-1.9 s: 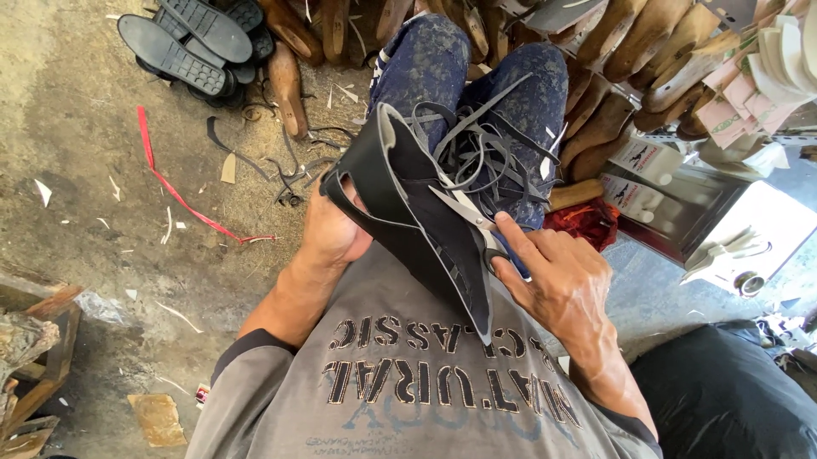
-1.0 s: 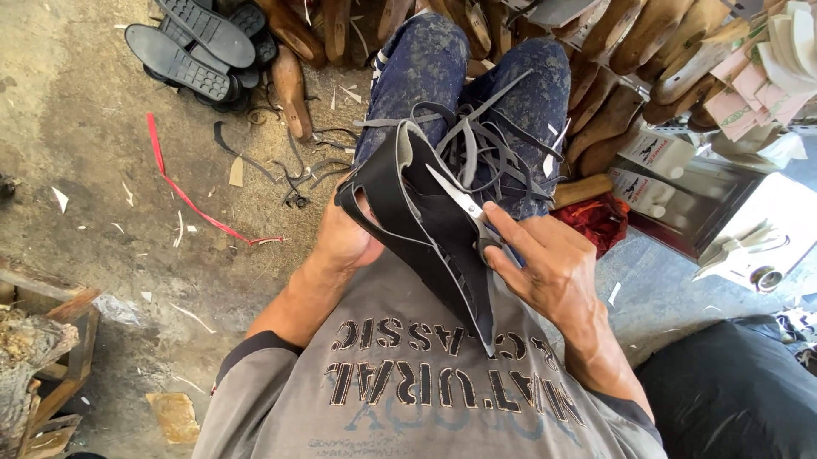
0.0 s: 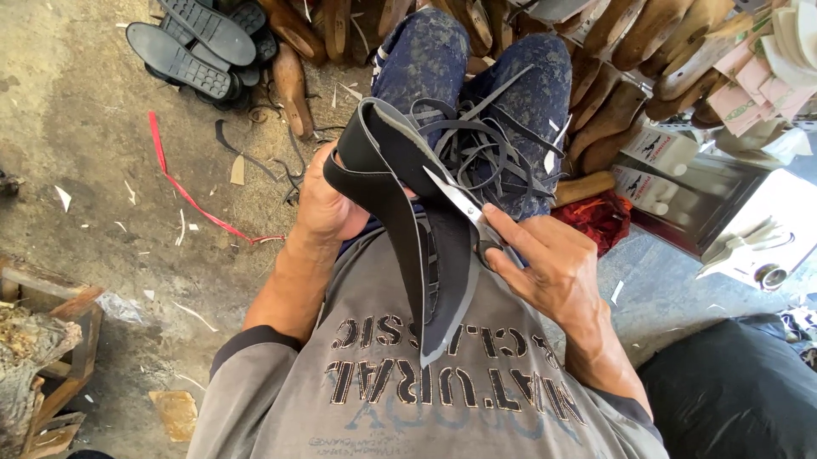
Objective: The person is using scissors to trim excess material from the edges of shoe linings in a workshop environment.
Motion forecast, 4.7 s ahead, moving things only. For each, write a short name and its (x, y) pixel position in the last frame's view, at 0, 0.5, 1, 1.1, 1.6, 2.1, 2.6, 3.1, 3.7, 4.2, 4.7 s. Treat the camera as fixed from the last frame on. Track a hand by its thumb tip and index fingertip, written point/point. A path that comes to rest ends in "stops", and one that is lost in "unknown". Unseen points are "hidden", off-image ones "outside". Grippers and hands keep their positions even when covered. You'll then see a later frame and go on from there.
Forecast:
blue-handled scissors: (474, 215) (469, 208) (469, 199) (471, 206) (479, 205) (479, 209) (477, 210) (477, 220) stops
black leather shoe upper: (406, 210) (421, 218) (422, 207) (429, 214) (376, 260) (380, 264) (392, 278) (383, 278) (386, 249) (390, 217) (388, 274)
left hand: (357, 155)/(385, 154) (374, 159)/(400, 157) (396, 155)/(417, 115) (411, 178)/(385, 105) (376, 141)/(386, 148) (384, 161)/(397, 169) (400, 161)/(419, 156) (386, 174)/(396, 155) (401, 163)/(408, 165) (414, 174)/(420, 172) (423, 189)/(430, 185)

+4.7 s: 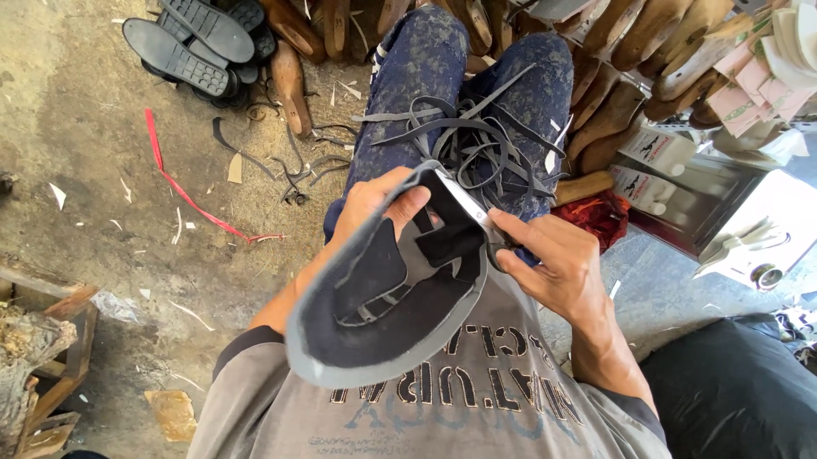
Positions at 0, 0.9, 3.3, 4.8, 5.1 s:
blue-handled scissors: (481, 217) hidden (487, 196) hidden hidden
black leather shoe upper: (389, 274) (373, 268) hidden hidden hidden
black leather shoe upper: hidden hidden outside (379, 137) (372, 127)
left hand: (425, 189)/(432, 186) (448, 182)/(465, 160) outside (274, 101)/(262, 73) (421, 170)/(421, 144)
right hand: (499, 247)/(492, 217) (499, 195)/(488, 166) unknown

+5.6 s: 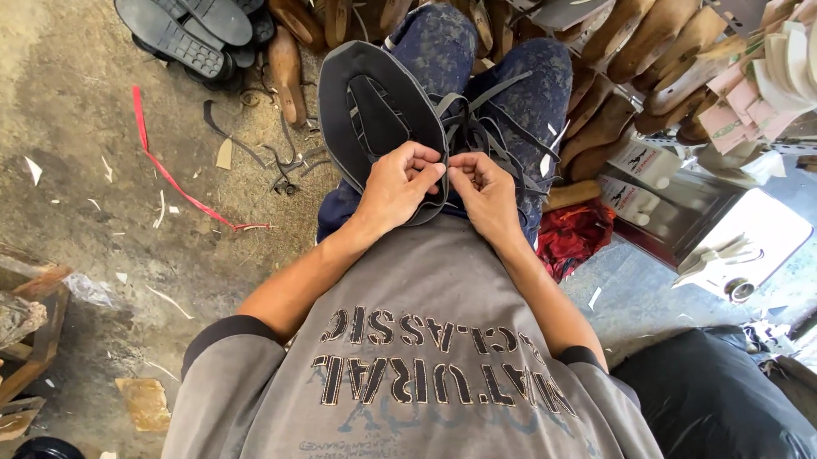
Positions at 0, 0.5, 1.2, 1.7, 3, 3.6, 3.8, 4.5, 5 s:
blue-handled scissors: hidden hidden hidden hidden (537, 206) (494, 193) (495, 193) (485, 194) (478, 196)
black leather shoe upper: (380, 125) (383, 123) (385, 126) (384, 122) (344, 124) (349, 138) (352, 140) (366, 155) (360, 133)
left hand: (442, 169)/(439, 158) (437, 168)/(441, 167) (438, 173)/(442, 177) (429, 167)/(432, 167) (412, 111)/(392, 101) (422, 118)/(400, 114) (430, 119)/(408, 116) (441, 139)/(419, 124) (395, 134)/(371, 86)
right hand: (454, 169)/(451, 160) (450, 170)/(450, 164) (450, 173)/(448, 166) (459, 167)/(457, 164) (541, 245)/(553, 213) (510, 227)/(518, 197) (514, 225)/(521, 194) (506, 226)/(509, 196) (495, 230)/(497, 202)

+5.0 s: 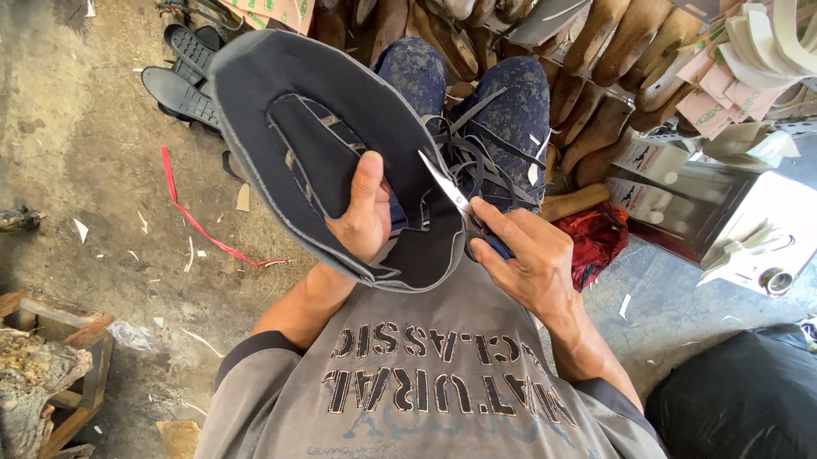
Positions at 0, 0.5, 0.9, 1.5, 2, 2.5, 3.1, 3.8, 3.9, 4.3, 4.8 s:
blue-handled scissors: (463, 207) (466, 205) (472, 208) (484, 207) (483, 206) (497, 202) (504, 202) (513, 192) (495, 195) (491, 215) (484, 223)
black leather shoe upper: (334, 159) (355, 173) (369, 178) (403, 196) (400, 192) (411, 199) (418, 210) (397, 226) (395, 222) (339, 190) (343, 206)
left hand: (366, 157)/(339, 117) (396, 174)/(393, 158) (409, 184)/(409, 166) (428, 203)/(418, 161) (393, 202)/(401, 159) (396, 201)/(417, 174) (397, 210)/(418, 180) (425, 223)/(439, 216) (423, 207)/(430, 208) (357, 143)/(369, 168) (358, 158)/(375, 181)
right hand: (476, 237)/(473, 209) (474, 237)/(473, 206) (475, 239)/(478, 207) (487, 239)/(490, 205) (484, 238)/(488, 201) (498, 233)/(504, 199) (511, 232)/(515, 201) (494, 228)/(510, 193) (480, 229)/(493, 199) (499, 249)/(498, 211) (497, 256)/(491, 222)

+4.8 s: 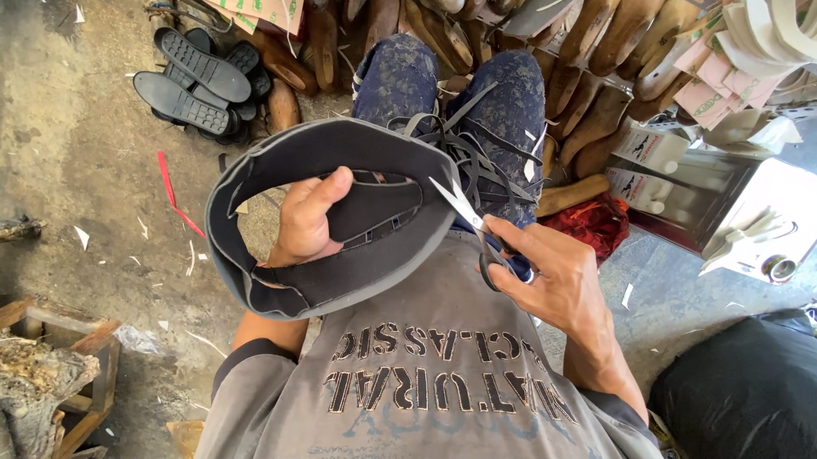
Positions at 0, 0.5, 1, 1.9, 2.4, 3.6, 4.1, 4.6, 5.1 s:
black leather shoe upper: (337, 217) (338, 217) (344, 222) (362, 235) (362, 238) (378, 248) (362, 221) (391, 206) (372, 159)
left hand: (350, 169)/(368, 191) (359, 171)/(377, 196) (369, 188)/(388, 206) (375, 180)/(394, 172) (373, 200)/(390, 194) (383, 157)/(427, 186) (359, 124)/(396, 170) (413, 114)/(437, 131) (398, 130)/(392, 128)
right hand: (494, 259)/(487, 226) (491, 258)/(484, 227) (492, 262)/(485, 230) (495, 268)/(485, 237) (491, 266)/(482, 236) (484, 262)/(476, 234) (498, 257)/(497, 226) (459, 196)/(485, 138) (417, 146)/(428, 126)

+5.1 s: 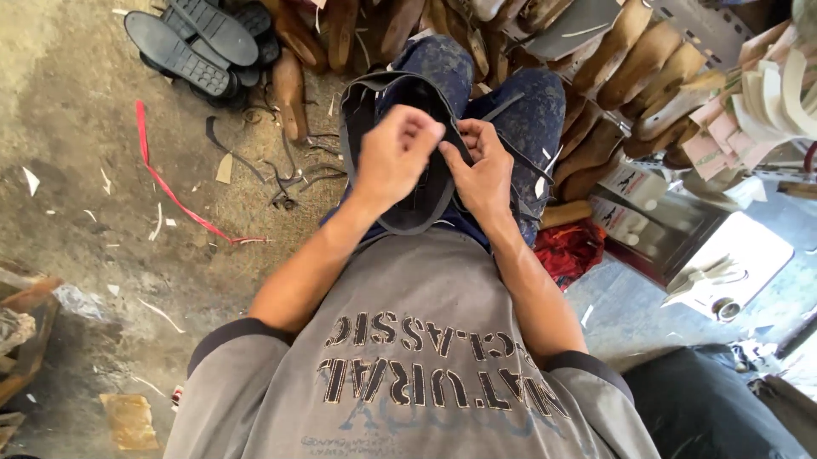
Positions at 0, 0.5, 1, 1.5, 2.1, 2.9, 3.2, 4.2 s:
blue-handled scissors: (494, 228) (486, 223) (486, 223) (483, 218) (479, 212) (544, 243) (490, 244) (478, 229)
black leather shoe upper: (398, 150) (402, 153) (401, 152) (428, 156) (409, 226) (408, 205) (408, 208) (424, 234)
left hand: (437, 126)/(429, 122) (451, 129)/(452, 132) (445, 121)/(445, 125) (389, 97)/(397, 104) (397, 146)/(402, 155) (391, 151)/(398, 148) (388, 169)/(395, 156) (388, 185)/(403, 186)
right hand: (447, 145)/(462, 127) (462, 126)/(463, 116) (456, 126)/(451, 122) (476, 111)/(473, 106) (474, 250)/(474, 199) (532, 270)/(541, 244) (505, 277)/(503, 246) (495, 257)/(495, 226)

